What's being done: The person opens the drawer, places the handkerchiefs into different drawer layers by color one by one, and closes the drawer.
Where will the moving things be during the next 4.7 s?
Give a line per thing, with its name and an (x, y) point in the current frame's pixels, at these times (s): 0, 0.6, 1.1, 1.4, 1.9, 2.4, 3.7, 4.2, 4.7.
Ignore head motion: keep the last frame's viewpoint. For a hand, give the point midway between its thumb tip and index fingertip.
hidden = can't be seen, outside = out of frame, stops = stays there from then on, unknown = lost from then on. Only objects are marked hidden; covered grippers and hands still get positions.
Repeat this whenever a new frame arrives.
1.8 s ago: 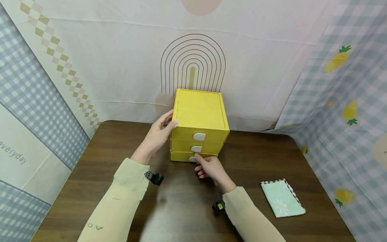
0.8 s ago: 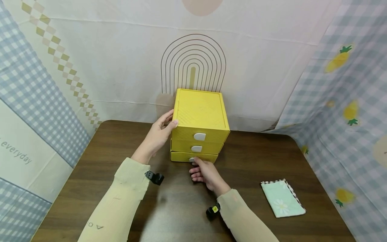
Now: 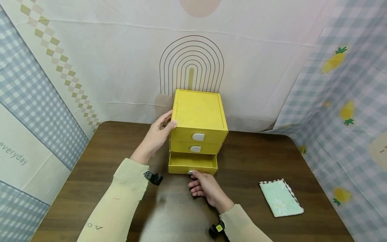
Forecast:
yellow drawer with white handle: (193, 164) (193, 168) (192, 171) stops
mint green daisy handkerchief: (281, 198) (281, 198) (281, 198) (281, 198) (281, 198) (281, 198) (275, 199) (272, 201) (270, 201)
right hand: (193, 174) (193, 181) (192, 188) (193, 189) (210, 197) (250, 184) (280, 185) (277, 189) (275, 187)

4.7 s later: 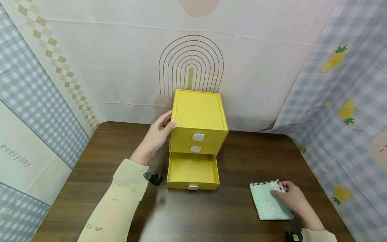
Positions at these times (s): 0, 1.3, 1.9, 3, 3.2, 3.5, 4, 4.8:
mint green daisy handkerchief: (270, 200) (192, 166) (187, 166) (190, 169) stops
right hand: (276, 186) (200, 154) (194, 155) (201, 159) (200, 160) (200, 161) (197, 164) (193, 193)

